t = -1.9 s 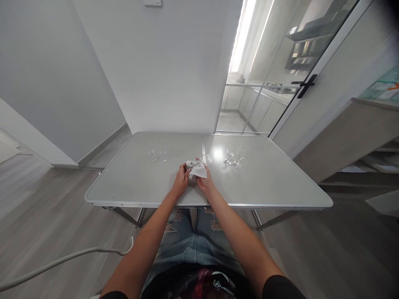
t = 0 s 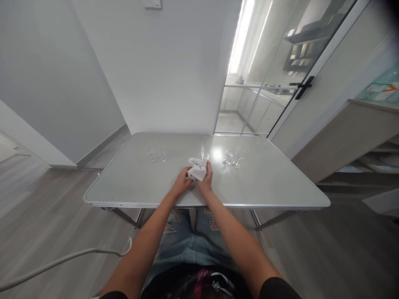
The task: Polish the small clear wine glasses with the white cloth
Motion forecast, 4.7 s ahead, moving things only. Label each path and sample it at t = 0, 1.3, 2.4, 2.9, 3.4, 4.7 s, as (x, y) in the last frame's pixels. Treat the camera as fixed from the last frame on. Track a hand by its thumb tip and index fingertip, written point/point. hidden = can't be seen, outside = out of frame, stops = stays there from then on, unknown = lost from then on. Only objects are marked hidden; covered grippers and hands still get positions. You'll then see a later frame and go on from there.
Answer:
white cloth: (197, 170) (192, 174) (193, 175) (187, 165) (186, 166) (191, 177)
small clear wine glass: (198, 164) (184, 174) (174, 163) (177, 163) (178, 165) (174, 162)
left hand: (194, 177)/(194, 171) (187, 171)/(187, 168) (186, 170)/(186, 169) stops
right hand: (195, 171)/(200, 161) (192, 170)/(193, 168) (191, 170)/(192, 168) (191, 170)/(188, 165) (192, 168)/(190, 166) (197, 171)/(198, 172)

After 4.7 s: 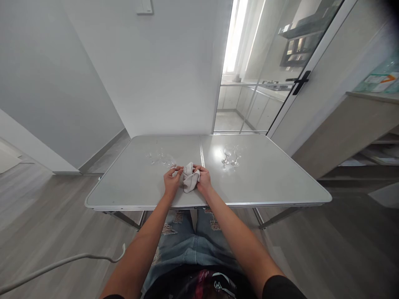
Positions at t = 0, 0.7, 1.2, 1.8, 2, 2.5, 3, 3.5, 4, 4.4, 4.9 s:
white cloth: (190, 178) (191, 181) (251, 172) (249, 171) (248, 171) (250, 172) (194, 176) (190, 180) (187, 183) (193, 180) (197, 175)
small clear wine glass: (170, 164) (193, 169) (259, 156) (254, 153) (253, 153) (250, 150) stops
left hand: (182, 170)/(183, 170) (189, 174)/(190, 170) (189, 171)/(188, 171) (188, 171)/(188, 173) (188, 171)/(188, 173) (188, 171)/(189, 173) (193, 175)/(192, 167) (183, 169)/(182, 168) (178, 165)/(177, 163) (182, 168)/(183, 169) (188, 172)/(188, 174)
right hand: (195, 171)/(196, 172) (189, 171)/(189, 170) (253, 160)/(253, 159) (245, 158)/(248, 159) (245, 158)/(247, 158) (254, 159)/(255, 161) (198, 172)/(195, 164) (196, 175)/(193, 169) (193, 176)/(189, 172) (209, 162)/(206, 162) (208, 168)/(210, 171)

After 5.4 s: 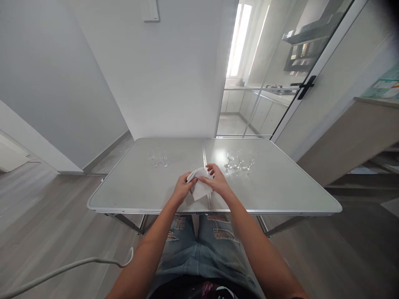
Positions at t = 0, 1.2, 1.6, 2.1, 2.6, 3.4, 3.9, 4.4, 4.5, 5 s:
white cloth: (200, 183) (214, 170) (211, 169) (208, 173) (205, 179) (206, 182) (204, 181) (205, 182) (205, 185) (204, 186)
small clear wine glass: (165, 159) (181, 159) (198, 176) (200, 177) (202, 180) (202, 182) (201, 181) (202, 182) (202, 185) (202, 185)
left hand: (199, 179)/(198, 180) (183, 163)/(180, 160) (195, 181)/(195, 172) (196, 182)/(196, 174) (195, 184)/(199, 177) (198, 187)/(200, 180) (199, 186)/(199, 179) (199, 187)/(200, 180) (199, 189)/(200, 181) (200, 189)/(202, 183)
right hand: (201, 179)/(204, 170) (220, 169)/(221, 168) (212, 172)/(213, 173) (209, 176)/(211, 173) (208, 179)/(208, 170) (212, 187)/(210, 180) (210, 179)/(205, 167) (211, 183)/(209, 166) (213, 189)/(204, 176) (215, 191)/(202, 182)

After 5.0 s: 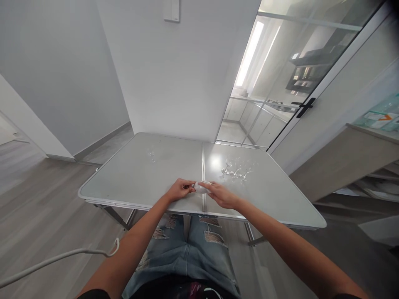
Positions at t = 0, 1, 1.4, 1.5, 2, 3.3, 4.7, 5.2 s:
white cloth: (201, 188) (202, 185) (201, 184) (201, 183) (201, 180) (196, 170) (199, 173) (192, 177)
small clear wine glass: (198, 187) (198, 185) (197, 184) (197, 183) (197, 181) (192, 172) (196, 176) (194, 178)
left hand: (196, 190)/(199, 185) (195, 188)/(197, 185) (194, 187)/(196, 184) (193, 187)/(196, 184) (194, 185)/(195, 180) (189, 176)/(188, 171) (192, 182)/(189, 188) (194, 186)/(189, 190)
right hand: (211, 194)/(199, 183) (214, 189)/(197, 189) (208, 189)/(196, 178) (206, 186)/(198, 172) (205, 177)/(207, 167) (204, 169)/(199, 165) (206, 170)/(201, 171) (197, 178)/(193, 180)

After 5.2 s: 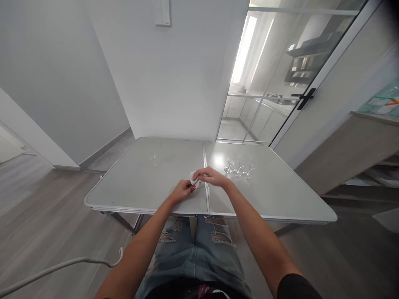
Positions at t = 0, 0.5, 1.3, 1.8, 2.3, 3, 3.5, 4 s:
white cloth: (195, 179) (192, 178) (196, 178) (191, 169) (192, 175) (195, 172) (190, 173) (192, 177)
small clear wine glass: (197, 179) (195, 180) (194, 175) (190, 174) (192, 177) (193, 173) (187, 170) (189, 168)
left hand: (197, 187)/(193, 192) (194, 185)/(192, 190) (190, 178)/(189, 185) (187, 179)/(187, 183) (193, 183)/(190, 189) (190, 177)/(190, 181) (186, 176)/(189, 176) (188, 177)/(188, 179)
right hand: (200, 179)/(195, 181) (194, 182)/(192, 182) (201, 177)/(203, 170) (191, 184)/(180, 179) (194, 171)/(191, 174) (199, 171)/(198, 166) (188, 177)/(187, 172) (189, 177)/(189, 174)

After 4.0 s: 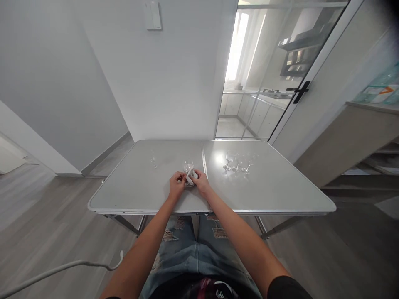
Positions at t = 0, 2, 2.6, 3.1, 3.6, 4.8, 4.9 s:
white cloth: (191, 177) (196, 174) (201, 171) (197, 172) (198, 174) stops
small clear wine glass: (188, 169) (199, 168) stops
left hand: (187, 177)/(187, 179) (192, 179)/(192, 174) (186, 175)/(190, 174) (189, 177)/(190, 172) (195, 180)/(194, 177) stops
right hand: (188, 178)/(188, 175) (196, 171)/(197, 170) (198, 173)/(200, 166) (193, 174)/(196, 169) (195, 173)/(199, 168) (199, 170)/(201, 166) (197, 170)/(199, 166)

